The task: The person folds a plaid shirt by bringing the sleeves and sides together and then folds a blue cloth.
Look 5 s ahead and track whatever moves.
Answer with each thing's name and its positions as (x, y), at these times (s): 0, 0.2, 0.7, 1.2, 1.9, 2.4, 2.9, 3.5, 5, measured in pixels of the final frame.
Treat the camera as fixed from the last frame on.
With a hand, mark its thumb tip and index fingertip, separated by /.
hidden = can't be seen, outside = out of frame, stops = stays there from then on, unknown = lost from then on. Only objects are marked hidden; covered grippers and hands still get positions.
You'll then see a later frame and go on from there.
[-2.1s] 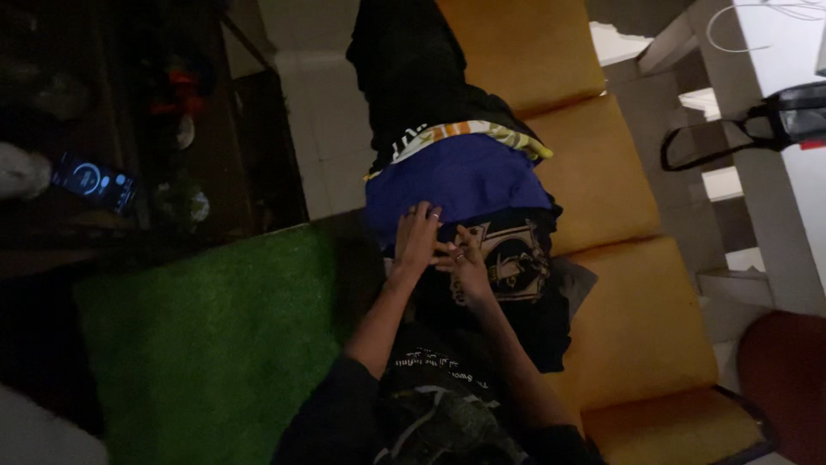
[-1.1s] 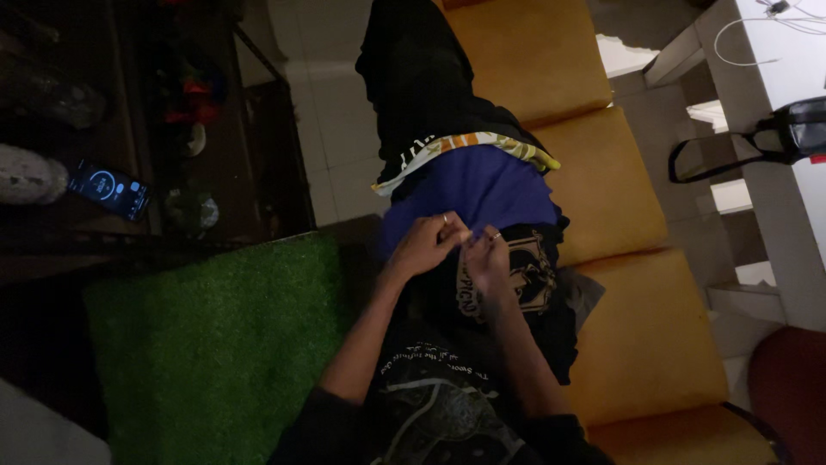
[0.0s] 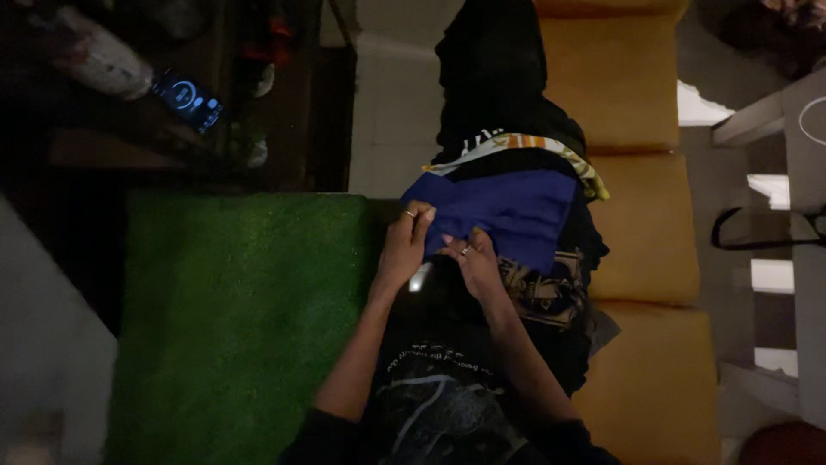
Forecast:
blue cloth: (493, 217) (476, 216) (391, 258) (305, 307) (197, 370) (131, 361) (202, 344) (208, 339) (235, 370)
left hand: (430, 212)/(430, 213) (404, 212)/(408, 218) (314, 252)/(320, 242) (177, 355)/(186, 331) (97, 460)/(68, 458) outside (230, 445)/(242, 443) (238, 449)/(242, 452) outside
right hand: (454, 238)/(455, 227) (459, 237)/(461, 220) (443, 236)/(436, 219) (392, 220)/(397, 197) (218, 271)/(234, 219) (221, 280)/(208, 233) (274, 294)/(287, 277) (303, 284)/(301, 282) (320, 291)/(337, 282)

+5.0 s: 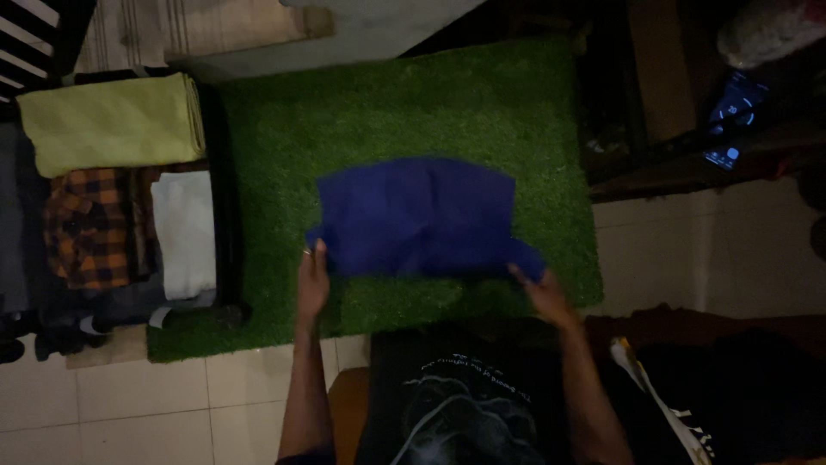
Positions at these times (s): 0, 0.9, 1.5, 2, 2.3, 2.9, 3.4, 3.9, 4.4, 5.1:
blue cloth: (419, 220) (431, 68) (404, 139) (408, 179) (409, 172) (413, 171) (409, 157) (397, 159) stops
left hand: (321, 240)/(330, 257) (243, 14)/outside (273, 196)/(243, 163) (317, 269)/(304, 250) (316, 283)/(311, 265) (324, 294)/(317, 275) (325, 302)/(322, 281) (404, 258)/(406, 233) (374, 229)/(360, 209) (371, 164)/(371, 133)
right hand: (515, 269)/(522, 275) (624, 15)/outside (519, 173)/(539, 176) (485, 257)/(491, 249) (486, 266)/(499, 256) (502, 272)/(519, 264) (513, 290)/(529, 265) (413, 240)/(420, 215) (402, 244)/(415, 221) (410, 259)/(419, 236)

